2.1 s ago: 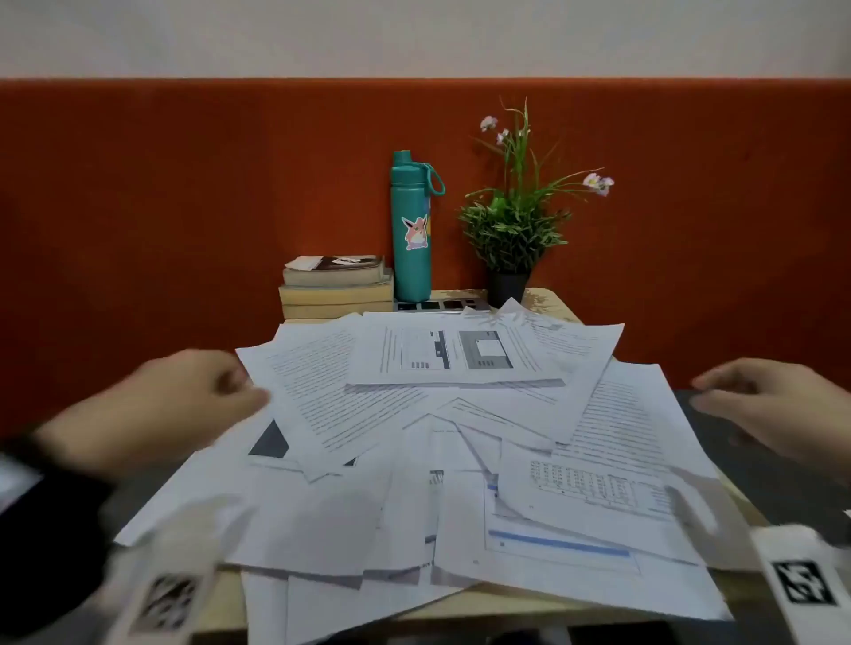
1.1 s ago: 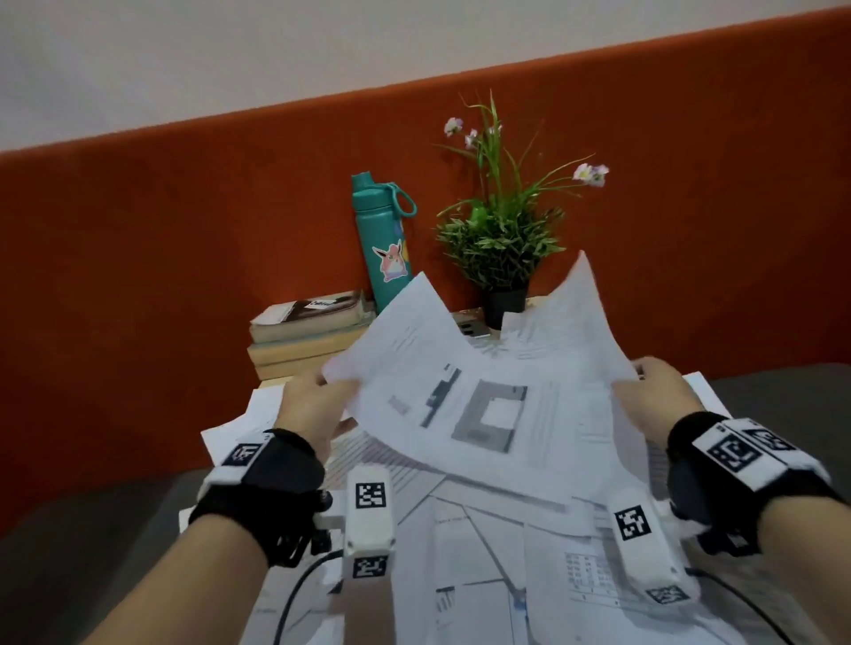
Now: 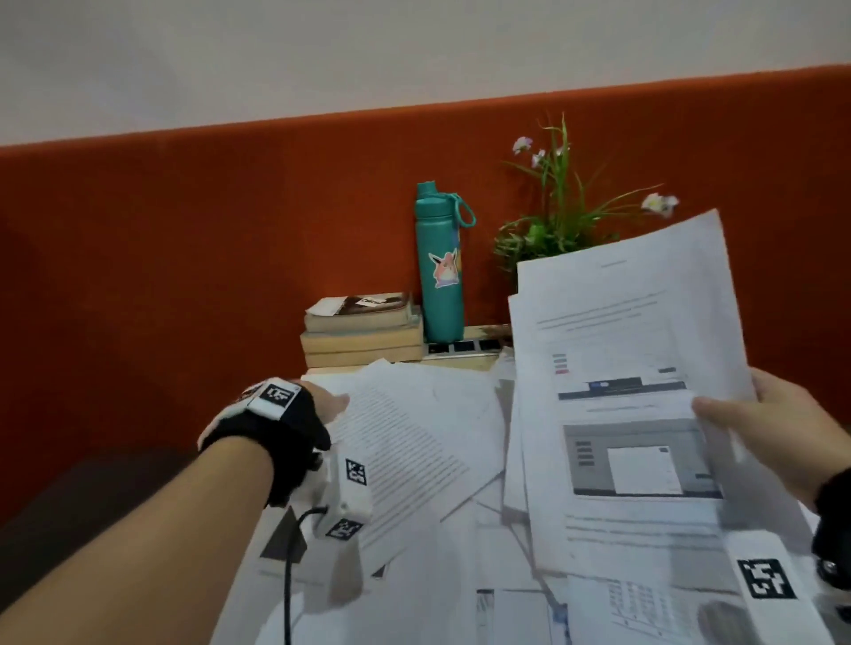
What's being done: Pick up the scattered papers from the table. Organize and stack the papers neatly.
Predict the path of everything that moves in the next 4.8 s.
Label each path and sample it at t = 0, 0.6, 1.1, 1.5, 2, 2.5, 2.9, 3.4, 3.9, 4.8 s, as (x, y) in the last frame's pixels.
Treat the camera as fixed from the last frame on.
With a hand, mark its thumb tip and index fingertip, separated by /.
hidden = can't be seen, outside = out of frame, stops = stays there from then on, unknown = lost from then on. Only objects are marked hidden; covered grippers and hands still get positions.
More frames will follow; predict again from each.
stack of printed papers: (632, 406) (631, 432) (724, 443) (707, 447) (702, 436) (684, 430) (675, 421) (588, 381) (604, 358) (557, 384)
sheets with dense text: (399, 459) (378, 459) (514, 447) (538, 471) (545, 455) (541, 385) (575, 253) (572, 387) (566, 366) (517, 398)
sheets with dark rectangle figure: (279, 539) (279, 539) (279, 539) (279, 539) (279, 539) (279, 539) (279, 539) (279, 539) (279, 539) (332, 519)
left hand: (352, 384)/(316, 396) (326, 463)/(293, 444) (473, 390)/(457, 382) (495, 440)/(488, 424) (513, 433)/(485, 389) (515, 383)/(501, 381) (513, 190)/(503, 210) (495, 368)/(491, 370) (519, 405)/(523, 383) (259, 524)/(215, 475)
right hand: (689, 401)/(682, 375) (694, 443)/(687, 421) (784, 454)/(786, 435) (780, 468)/(769, 450) (777, 462)/(767, 436) (757, 453)/(749, 425) (734, 449)/(723, 428) (688, 406)/(665, 397) (657, 401)/(657, 372) (585, 410)/(589, 381)

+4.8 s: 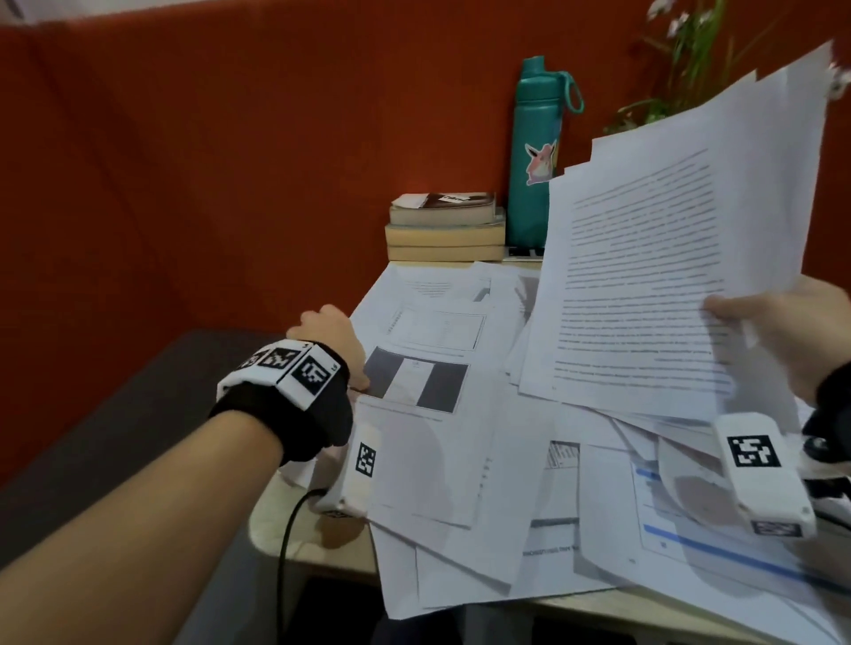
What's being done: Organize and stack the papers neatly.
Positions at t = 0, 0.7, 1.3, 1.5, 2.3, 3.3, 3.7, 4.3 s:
stack of printed papers: (672, 273) (696, 278) (657, 247) (589, 242) (639, 315) (622, 299) (582, 281) (620, 295)
sheets with dense text: (638, 273) (661, 284) (629, 247) hidden hidden hidden hidden hidden
sheets with dark rectangle figure: (419, 386) (454, 391) (478, 134) (542, 234) (632, 326) (616, 305) hidden hidden
sheets with diagrams: (485, 286) (485, 286) hidden hidden (499, 308) (465, 84) (555, 278) (596, 300)
sheets with text and two tables: (425, 282) (425, 282) (425, 282) (425, 282) (425, 282) (425, 282) (425, 282) (435, 332)
left hand: (366, 374)/(326, 331) (406, 399)/(384, 377) (412, 198)/(404, 217) (480, 269)/(468, 271) (509, 336)/(473, 330) (383, 63)/(369, 70) (487, 294)/(456, 293) (428, 350)/(380, 365)
right hand: (700, 299)/(706, 274) (726, 314)/(735, 293) (652, 291)/(652, 265) (655, 249)/(630, 248) (686, 340)/(687, 327) (667, 319)/(664, 306) (655, 301)/(652, 288) (665, 314)/(669, 289)

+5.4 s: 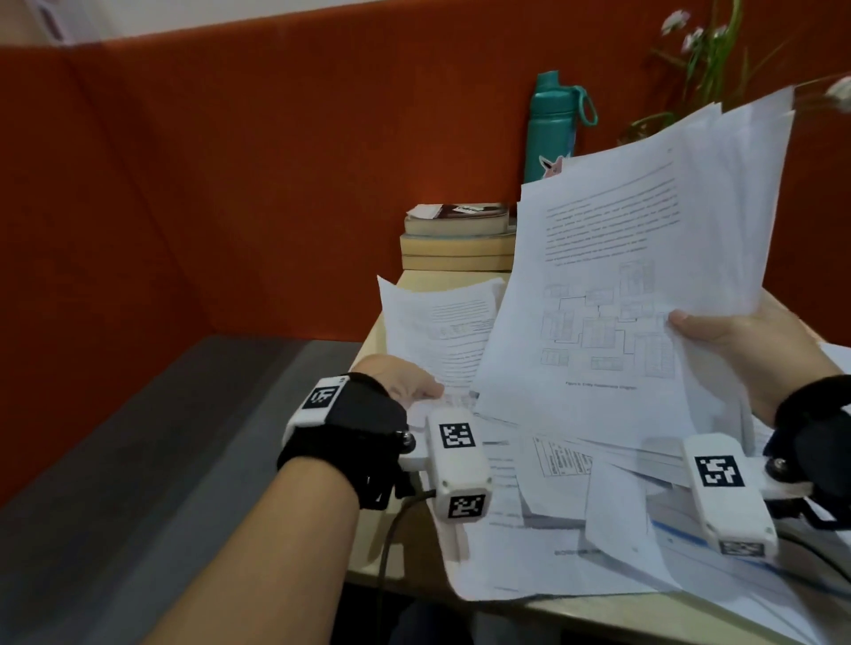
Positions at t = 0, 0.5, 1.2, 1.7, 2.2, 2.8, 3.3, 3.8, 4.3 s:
stack of printed papers: (625, 293) (615, 291) (658, 235) (565, 334) (542, 312) (511, 262) (503, 177) (466, 271) (447, 369)
sheets with diagrams: (605, 299) (594, 297) (630, 214) hidden hidden hidden hidden hidden hidden
sheets with text and two tables: (445, 359) (440, 310) (500, 261) (531, 321) (529, 300) (501, 256) (490, 158) (453, 259) (436, 344)
sheets with text and one table: outside outside outside outside outside outside outside outside (779, 440)
left hand: (443, 382)/(418, 381) (425, 351)/(404, 345) (445, 303)/(441, 304) (471, 346)/(487, 315) (446, 265)/(475, 274) (447, 290)/(448, 263) (408, 190)/(418, 167) (424, 280)/(434, 266) (416, 352)/(430, 341)
right hand: (665, 317)/(674, 289) (657, 316)/(665, 291) (638, 283)/(631, 280) (685, 248)/(627, 278) (613, 304)/(595, 283) (570, 278)/(570, 250) (566, 245)/(559, 214) (649, 259)/(652, 282) (843, 435)/outside

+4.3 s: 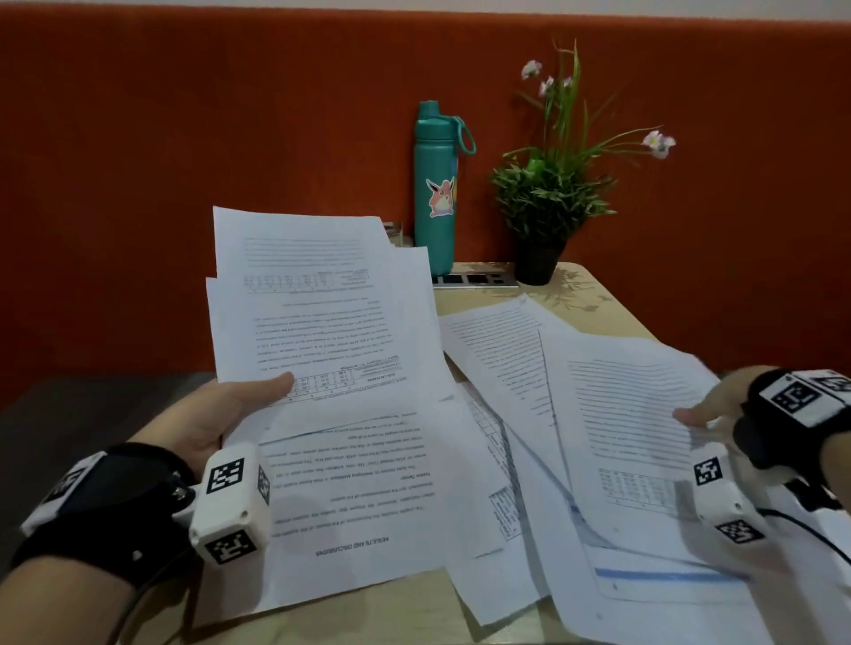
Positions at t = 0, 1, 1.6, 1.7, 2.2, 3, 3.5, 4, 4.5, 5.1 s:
stack of printed papers: (339, 399) (342, 426) (339, 420) (339, 421) (348, 420) (338, 413) (290, 347) (269, 367) (254, 358) (286, 376)
sheets with text and two tables: (326, 372) (327, 388) (324, 382) (324, 382) (332, 386) (355, 542) (330, 518) (323, 538) (283, 572) (315, 554)
sheets with text and one table: (632, 432) (538, 411) (538, 398) (533, 392) (557, 243) (316, 378) (273, 334) (265, 362) (244, 355) (274, 365)
sheets with blue bars: (665, 579) (665, 579) (665, 579) (665, 579) (665, 579) (665, 579) (582, 494) (582, 465) (519, 435) (546, 456)
left hand: (302, 384)/(319, 370) (294, 402)/(314, 381) (295, 394)/(309, 377) (294, 391)/(311, 378) (294, 389)/(307, 380) (294, 399)/(307, 371) (236, 365)/(260, 338) (221, 388)/(246, 356) (191, 389)/(232, 361) (236, 386)/(260, 366)
right hand: (675, 420)/(711, 423) (560, 388)/(602, 377) (569, 364)/(594, 358) (561, 374)/(586, 358) (576, 204)/(579, 202) (399, 340)/(404, 347) (593, 431)/(634, 426) (609, 360)/(630, 366) (458, 354)/(451, 355) (468, 402)/(474, 390)

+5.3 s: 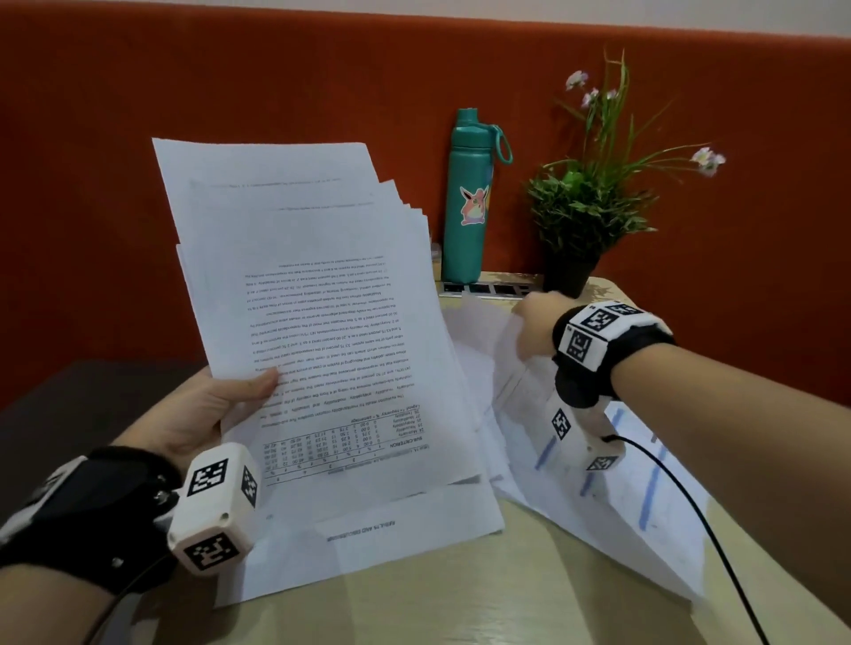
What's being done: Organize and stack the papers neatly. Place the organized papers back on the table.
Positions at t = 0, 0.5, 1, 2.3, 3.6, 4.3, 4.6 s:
stack of printed papers: (332, 366) (380, 373) (412, 398) (424, 180) (455, 240) (458, 237) (441, 233)
sheets with text and two tables: (366, 539) (422, 515) hidden hidden hidden hidden hidden
sheets with text and one table: (332, 359) (371, 359) (321, 347) hidden hidden hidden hidden
sheets with blue bars: (592, 446) (613, 185) (452, 390) (433, 236) (444, 232) (462, 229) (458, 220)
left hand: (285, 378)/(299, 351) (333, 374)/(349, 348) (332, 324)/(348, 338) (358, 209)/(312, 163) (518, 97)/outside (444, 77)/(442, 61) (319, 151)/(317, 126)
right hand: (521, 350)/(518, 338) (666, 81)/(655, 71) (493, 313)/(494, 306) (509, 177)/(542, 160) (506, 215)/(505, 203) (531, 237)/(572, 223) (566, 217)/(579, 203)

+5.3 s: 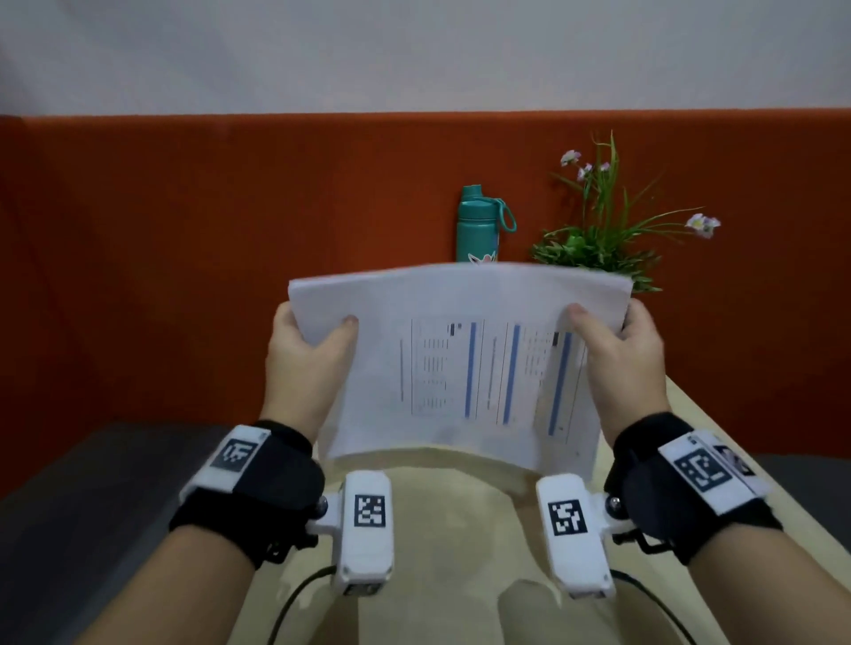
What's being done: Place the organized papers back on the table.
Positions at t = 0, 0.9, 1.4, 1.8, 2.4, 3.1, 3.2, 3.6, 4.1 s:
stack of printed papers: (461, 366) (484, 304) (474, 320) (477, 325) (469, 353) (678, 518) (681, 517) (670, 516) (652, 497)
sheets with blue bars: (465, 370) (484, 304) (474, 320) (477, 325) (469, 353) (678, 518) (681, 517) (670, 516) (652, 497)
left hand: (351, 317)/(337, 304) (457, 242)/(448, 218) (389, 299)/(385, 278) (385, 316)/(385, 294) (377, 411)/(381, 382) (594, 537)/(575, 508) (595, 537)/(570, 500) (592, 539)/(569, 492) (566, 514)/(554, 469)
right hand: (575, 304)/(581, 295) (537, 225)/(532, 209) (550, 284)/(554, 272) (549, 311)/(549, 299) (562, 409)/(545, 394) (809, 552)/(804, 560) (815, 554)/(807, 561) (809, 549)/(807, 529) (643, 542)/(659, 512)

